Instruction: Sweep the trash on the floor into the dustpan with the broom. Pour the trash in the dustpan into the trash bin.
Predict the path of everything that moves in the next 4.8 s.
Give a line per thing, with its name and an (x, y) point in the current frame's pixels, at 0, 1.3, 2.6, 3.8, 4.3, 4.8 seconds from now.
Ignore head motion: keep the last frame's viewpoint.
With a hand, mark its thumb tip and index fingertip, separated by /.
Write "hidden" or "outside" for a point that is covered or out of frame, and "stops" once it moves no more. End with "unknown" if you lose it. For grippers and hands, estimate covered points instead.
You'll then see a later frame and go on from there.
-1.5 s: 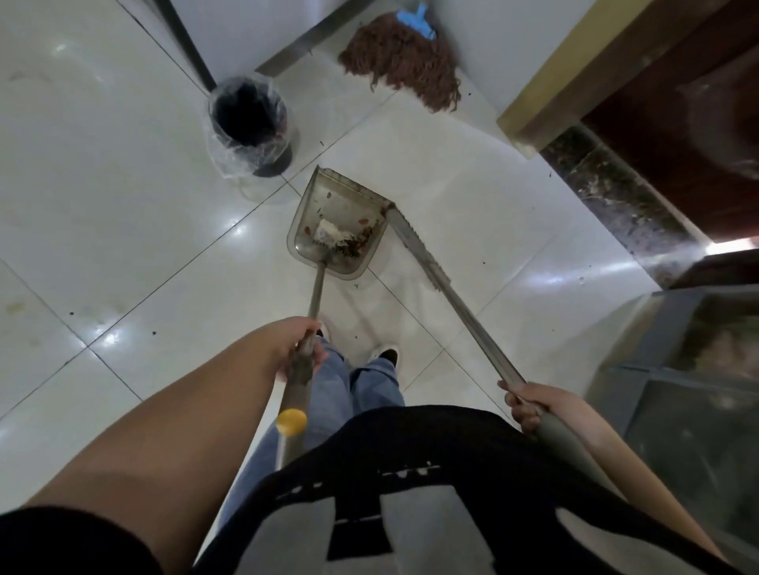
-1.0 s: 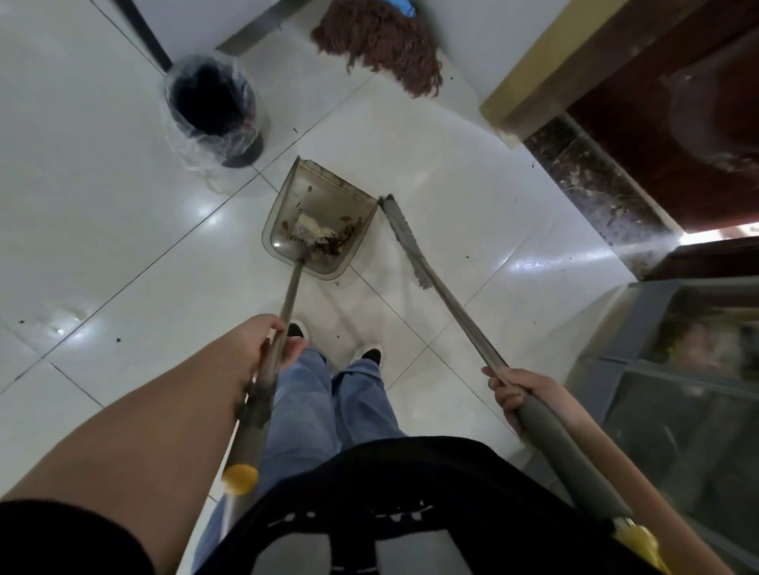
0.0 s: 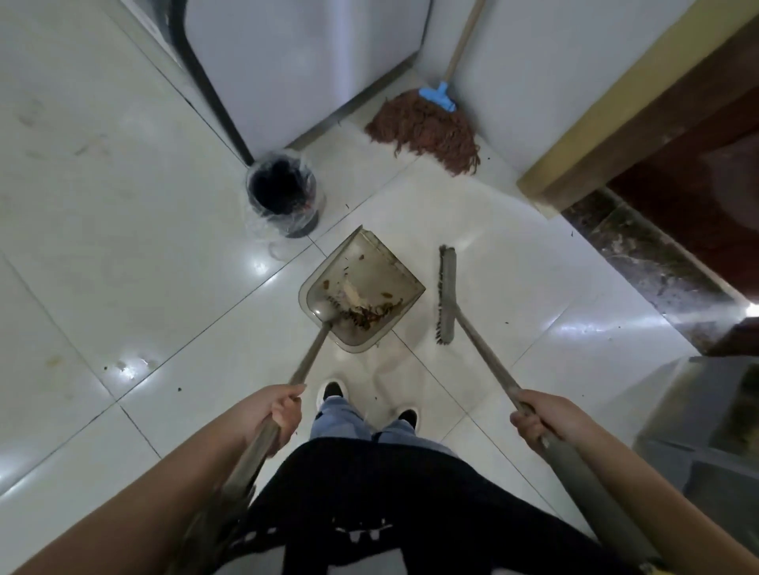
grey long-handled dustpan: (356, 293) (237, 36) (277, 55) (254, 59) (253, 69) (239, 64)
grey broom with yellow loop: (492, 362) (466, 180) (447, 110) (430, 111) (436, 118) (428, 113)
pile of trash scraps: (365, 312) (222, 139) (278, 198) (288, 218) stops
left hand: (320, 387)/(282, 397) (207, 229)/(219, 261) (243, 209)/(244, 234) (230, 215)/(239, 245) (245, 235)/(249, 274) (211, 241)/(227, 277)
right hand: (507, 392)/(522, 405) (487, 203)/(510, 209) (472, 130)/(491, 127) (452, 129)/(474, 127) (461, 137)/(484, 132) (460, 132)/(484, 131)

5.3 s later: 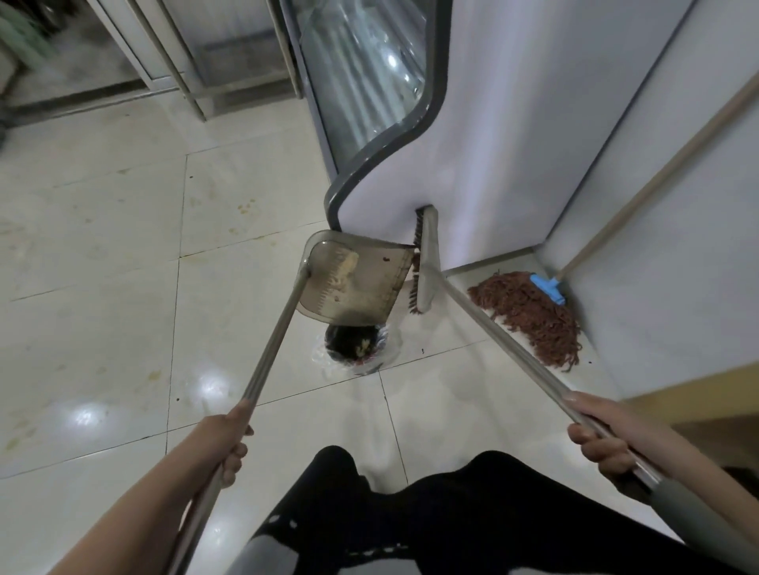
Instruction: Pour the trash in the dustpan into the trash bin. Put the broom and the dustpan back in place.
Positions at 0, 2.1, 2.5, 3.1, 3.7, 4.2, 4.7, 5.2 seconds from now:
grey long-handled dustpan: (350, 279) hidden (441, 356) (452, 353) stops
grey broom with yellow loop: (522, 356) (511, 255) (486, 228) (475, 203) (447, 171) (458, 157) (460, 150) (434, 176)
right hand: (557, 395)/(573, 416) (503, 232)/(497, 247) (493, 198)/(476, 220) (492, 162)/(473, 181) (464, 112)/(436, 143) (475, 116)/(457, 138) (450, 116)/(455, 129) (419, 151)/(423, 161)

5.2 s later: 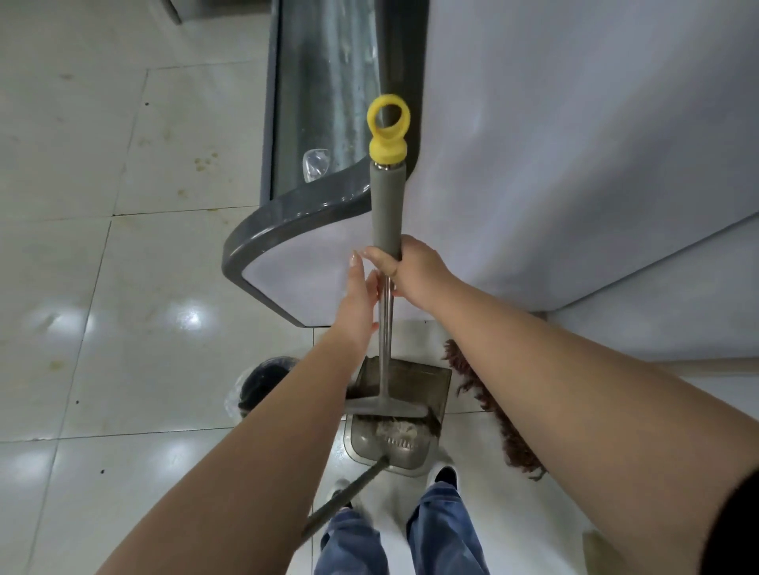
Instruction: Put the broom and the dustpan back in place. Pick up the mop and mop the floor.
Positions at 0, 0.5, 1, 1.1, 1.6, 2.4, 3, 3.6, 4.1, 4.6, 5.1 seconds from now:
grey broom with yellow loop: (387, 279) (404, 282) (453, 262) (465, 256) (477, 269) stops
brown string mop with blue grip: (676, 369) (676, 369) (676, 369) (676, 369) (676, 369) (676, 369) (676, 369) outside outside outside outside
left hand: (357, 253)/(388, 262) (355, 249)/(400, 267) (404, 246)/(441, 265) (416, 240)/(452, 259) (439, 244)/(451, 259) (489, 275)/(499, 293) outside outside outside unknown
right hand: (359, 244)/(371, 249) (383, 237)/(396, 231) (443, 214)/(456, 214) (458, 205)/(470, 207) (463, 236)/(482, 235) (536, 299)/(549, 313) outside outside unknown

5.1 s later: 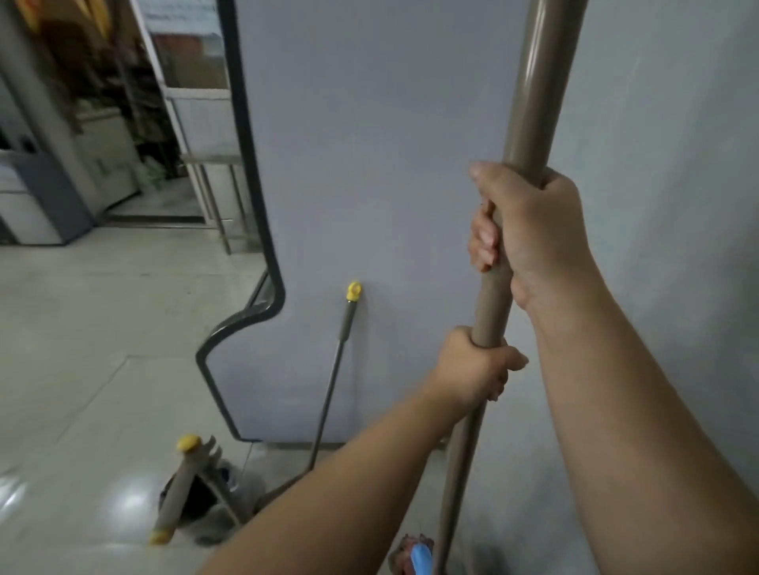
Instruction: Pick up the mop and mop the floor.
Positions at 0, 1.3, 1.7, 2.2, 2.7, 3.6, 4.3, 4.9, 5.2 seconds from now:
brown string mop with blue grip: (490, 314) outside outside outside outside outside outside outside outside
left hand: (521, 366)/(497, 368) outside outside unknown
right hand: (467, 164)/(492, 196) outside outside unknown

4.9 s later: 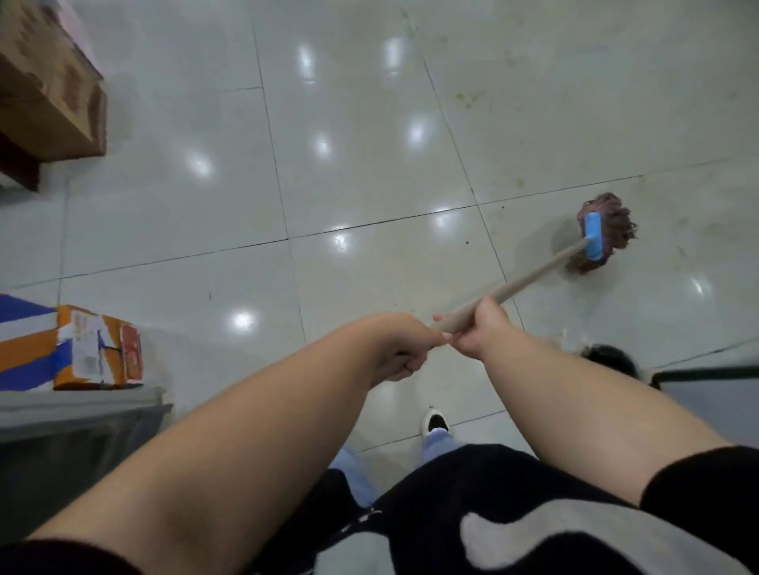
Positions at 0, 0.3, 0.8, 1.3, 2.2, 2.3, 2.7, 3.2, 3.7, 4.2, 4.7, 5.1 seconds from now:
brown string mop with blue grip: (492, 299) (334, 333) (304, 309) (530, 214) outside outside outside outside outside outside outside outside
left hand: (446, 335)/(421, 358) (278, 354)/(246, 373) (243, 329)/(209, 363) (520, 208)/(496, 212) outside outside outside outside outside outside outside outside
right hand: (470, 295)/(449, 304) (323, 333)/(307, 340) (309, 317)/(289, 321) (517, 225)/(507, 223) outside outside outside outside outside (757, 109)/(741, 105) outside outside

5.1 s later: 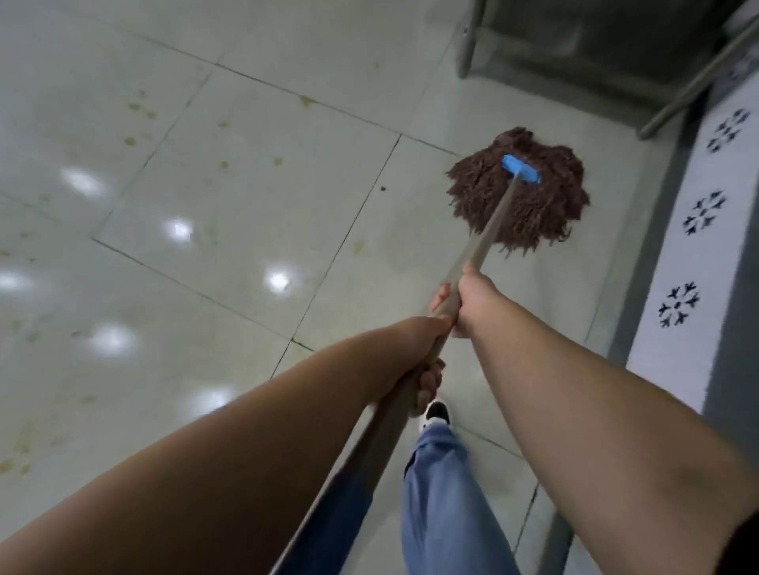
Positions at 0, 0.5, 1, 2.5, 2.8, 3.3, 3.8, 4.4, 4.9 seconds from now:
brown string mop with blue grip: (457, 290) (528, 177) (375, 379) (615, 211) (540, 252) (208, 557) outside (293, 232) (328, 187)
left hand: (459, 313)/(441, 364) (540, 173)/(524, 203) (349, 415)/(305, 472) (637, 205)/(636, 239) (544, 260)/(532, 298) outside outside (267, 228)/(234, 274) (309, 180)/(284, 214)
right hand: (463, 257)/(445, 283) (527, 160)/(516, 174) (390, 333)/(389, 335) (602, 189)/(596, 197) (532, 235)/(530, 241) (256, 467)/(229, 503) outside (324, 200)/(313, 215) (353, 159)/(342, 174)

